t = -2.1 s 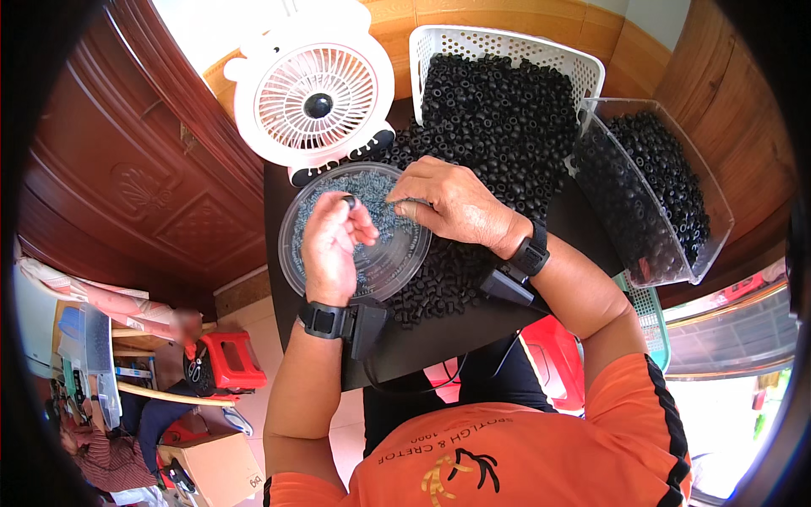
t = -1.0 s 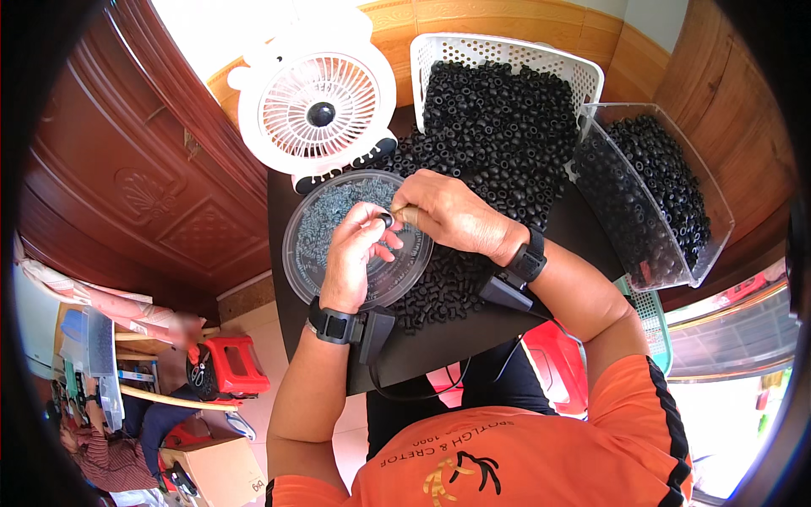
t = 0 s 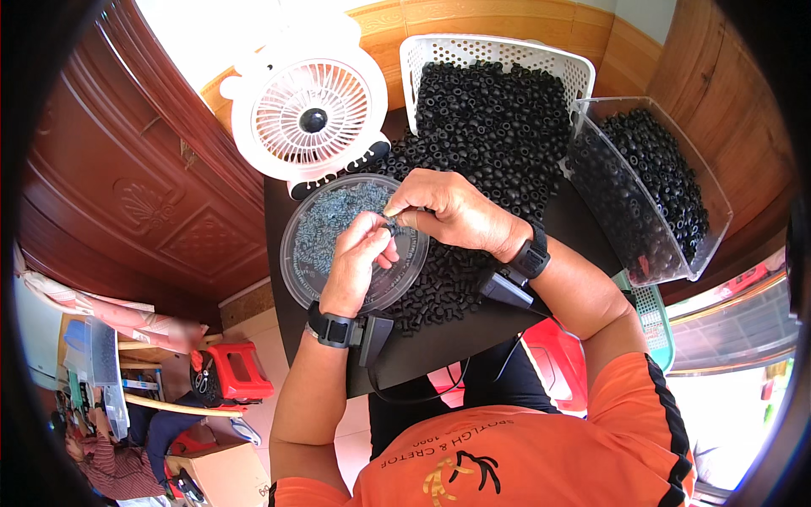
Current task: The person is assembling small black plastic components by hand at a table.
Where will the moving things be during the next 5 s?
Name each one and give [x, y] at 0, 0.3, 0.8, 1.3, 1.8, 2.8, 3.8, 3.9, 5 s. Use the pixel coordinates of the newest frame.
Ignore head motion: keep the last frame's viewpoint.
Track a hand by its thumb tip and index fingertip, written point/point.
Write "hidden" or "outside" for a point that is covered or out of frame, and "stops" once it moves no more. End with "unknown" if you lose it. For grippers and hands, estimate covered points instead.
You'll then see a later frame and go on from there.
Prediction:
black plastic cap: [385, 227] [385, 227] [390, 230] [371, 222] [383, 228] [361, 222] [389, 232] [391, 232] [396, 231]
small black plastic insert: hidden hidden hidden hidden hidden hidden [414, 200] [411, 203] [385, 210]
left hand: [384, 228]/[392, 232] [383, 226]/[391, 228] [385, 230]/[393, 231] [366, 218]/[374, 221] [379, 226]/[386, 232] [352, 220]/[364, 224] [378, 231]/[386, 234] [380, 232]/[388, 234] [388, 229]/[397, 234]
right hand: [402, 220]/[392, 208] [404, 215]/[395, 205] [389, 213]/[403, 229] [397, 212]/[401, 213] [394, 220]/[388, 212] [456, 165]/[457, 166] [424, 204]/[426, 194] [422, 208]/[423, 198] [395, 209]/[385, 205]

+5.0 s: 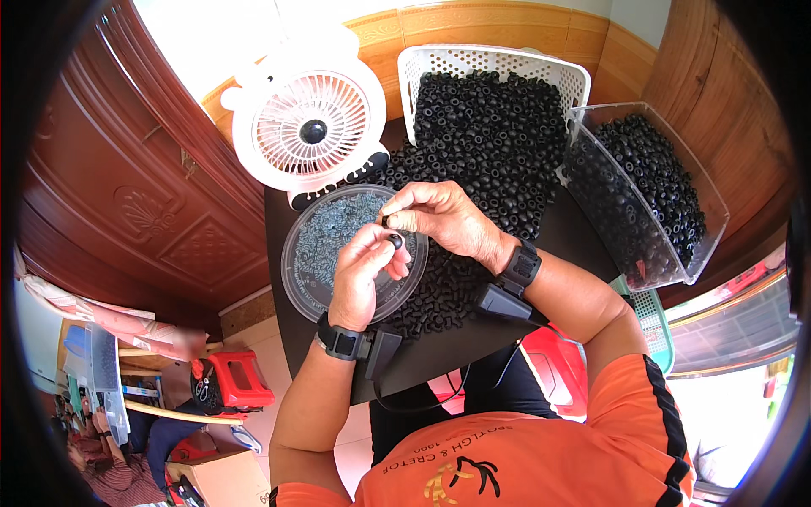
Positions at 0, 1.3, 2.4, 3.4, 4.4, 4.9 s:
black plastic cap: [395, 241] [392, 240] [392, 240] [384, 238] [435, 415] [447, 434]
left hand: [388, 239]/[397, 244] [384, 238]/[393, 240] [384, 236]/[396, 244] [374, 230]/[386, 234] [422, 413]/[443, 404] [432, 431]/[450, 430]
right hand: [395, 219]/[385, 215] [401, 232]/[395, 227] [398, 235]/[392, 229] [389, 261]/[384, 226] [435, 423]/[440, 409] [443, 439]/[454, 430]

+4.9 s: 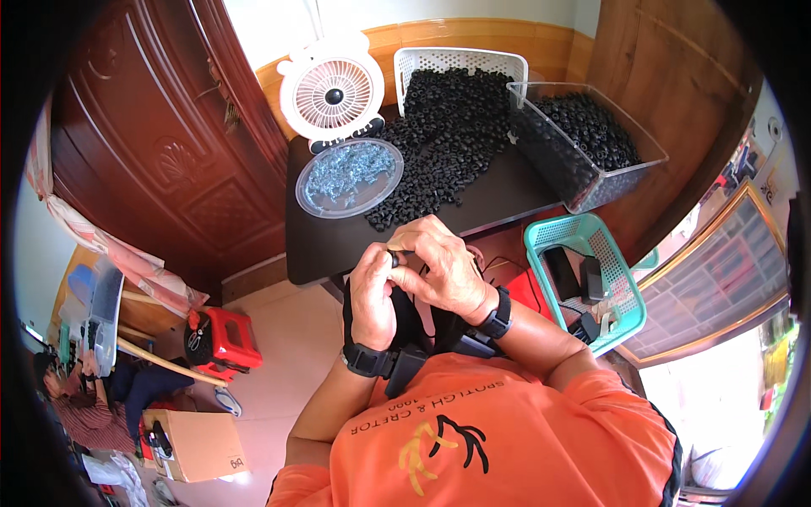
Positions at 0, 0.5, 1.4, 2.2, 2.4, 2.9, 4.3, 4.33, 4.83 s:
black plastic cap: [394, 260] [391, 256] [389, 235] hidden hidden hidden hidden hidden hidden
left hand: [382, 253]/[398, 261] [379, 249]/[397, 257] [375, 234]/[398, 240] [330, 221]/[352, 223] [324, 224]/[340, 226] [339, 227]/[353, 229] [368, 238]/[376, 236] [370, 238]/[378, 237] [454, 235]/[460, 228]
right hand: [392, 272]/[398, 246] [387, 272]/[388, 243] [385, 249]/[385, 220] [575, 115]/[585, 96] [566, 114]/[576, 89] [445, 205]/[466, 168] [461, 148]/[470, 131] [461, 150]/[470, 133] [451, 159]/[462, 141]

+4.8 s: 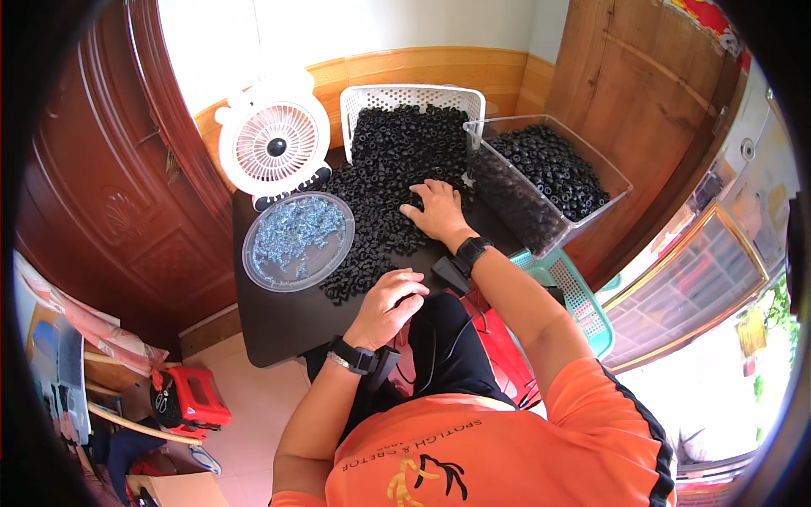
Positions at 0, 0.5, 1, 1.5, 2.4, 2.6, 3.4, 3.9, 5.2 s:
black plastic cap: hidden hidden hidden [448, 254] [380, 330] [382, 334] [317, 340] [323, 343] [364, 339]
tiny translucent blue pin: hidden hidden hidden hidden hidden hidden hidden [307, 255] [364, 336]
left hand: [418, 301]/[423, 292] [419, 294]/[420, 288] [416, 293]/[417, 286] [344, 316]/[359, 318] [367, 332]/[386, 330] [371, 332]/[387, 333] [310, 342]/[324, 340] [316, 345]/[330, 344] [358, 336]/[369, 342]
right hand: [406, 210]/[416, 187] [397, 206]/[408, 187] [462, 204]/[464, 197] [436, 260]/[446, 252] [379, 347]/[385, 324] [378, 349]/[381, 329] [318, 246]/[321, 242] [314, 246]/[314, 247] [362, 330]/[366, 331]

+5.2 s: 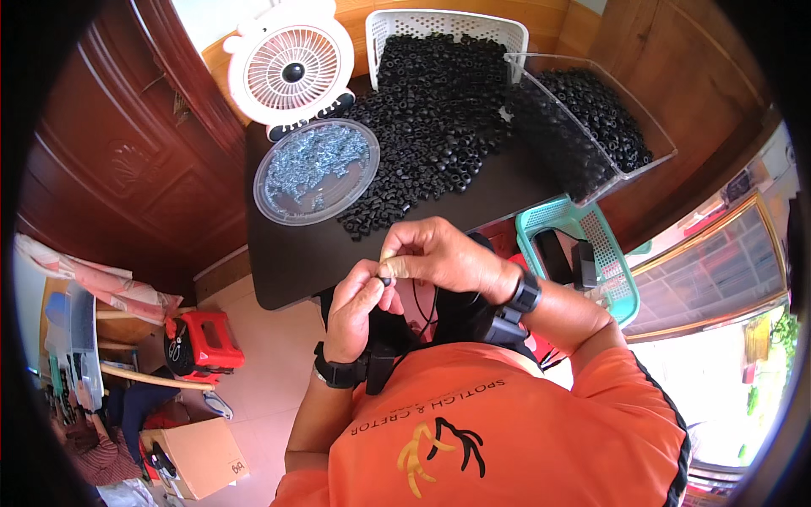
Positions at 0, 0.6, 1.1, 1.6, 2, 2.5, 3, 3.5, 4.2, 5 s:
black plastic cap: [385, 280] [365, 274] [376, 277] [396, 261] [404, 271] [403, 273] [401, 273] [402, 273] [411, 274] [414, 275]
small black plastic insert: hidden hidden [437, 185] [399, 240] [411, 253] [409, 255] [412, 254] [405, 263] [410, 265] hidden
tiny translucent blue pin: [385, 278] [365, 273] [376, 276] [396, 260] [404, 270] [403, 272] [401, 272] hidden hidden hidden
left hand: [379, 277]/[390, 284] [357, 275]/[371, 277] [367, 276]/[379, 282] [387, 261]/[406, 263] [395, 272]/[410, 273] [399, 276]/[410, 277] [394, 273]/[406, 276] [399, 274]/[408, 275] [397, 270]/[417, 274] [402, 266]/[420, 284]
right hand: [383, 271]/[388, 271] [449, 208]/[452, 199] [440, 188]/[436, 179] [409, 243]/[398, 234] [417, 254]/[409, 245] [416, 256]/[403, 248] [418, 254]/[410, 251] [413, 264]/[410, 264] [407, 291]/[414, 259] [407, 291]/[419, 264]

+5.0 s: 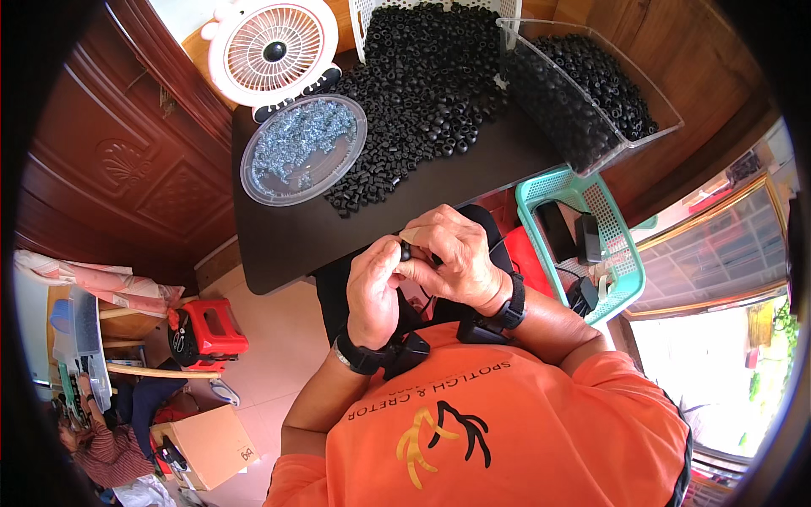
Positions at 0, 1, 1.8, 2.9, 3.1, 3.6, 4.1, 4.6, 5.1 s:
black plastic cap: hidden hidden hidden hidden hidden [453, 149] [384, 237] [330, 249] [321, 260]
left hand: [391, 242]/[411, 261] [380, 243]/[405, 252] [351, 240]/[374, 245] [332, 245]/[355, 247] [333, 244]/[357, 247] [348, 244]/[371, 244] [374, 242]/[393, 238] [320, 252]/[341, 251] [312, 264]/[328, 261]
right hand: [398, 268]/[409, 240] [396, 263]/[397, 240] [474, 145]/[473, 136] [478, 148]/[479, 143] [472, 158]/[477, 148] [452, 158]/[454, 143] [387, 247]/[380, 227] [343, 205]/[343, 194] [339, 147]/[340, 146]

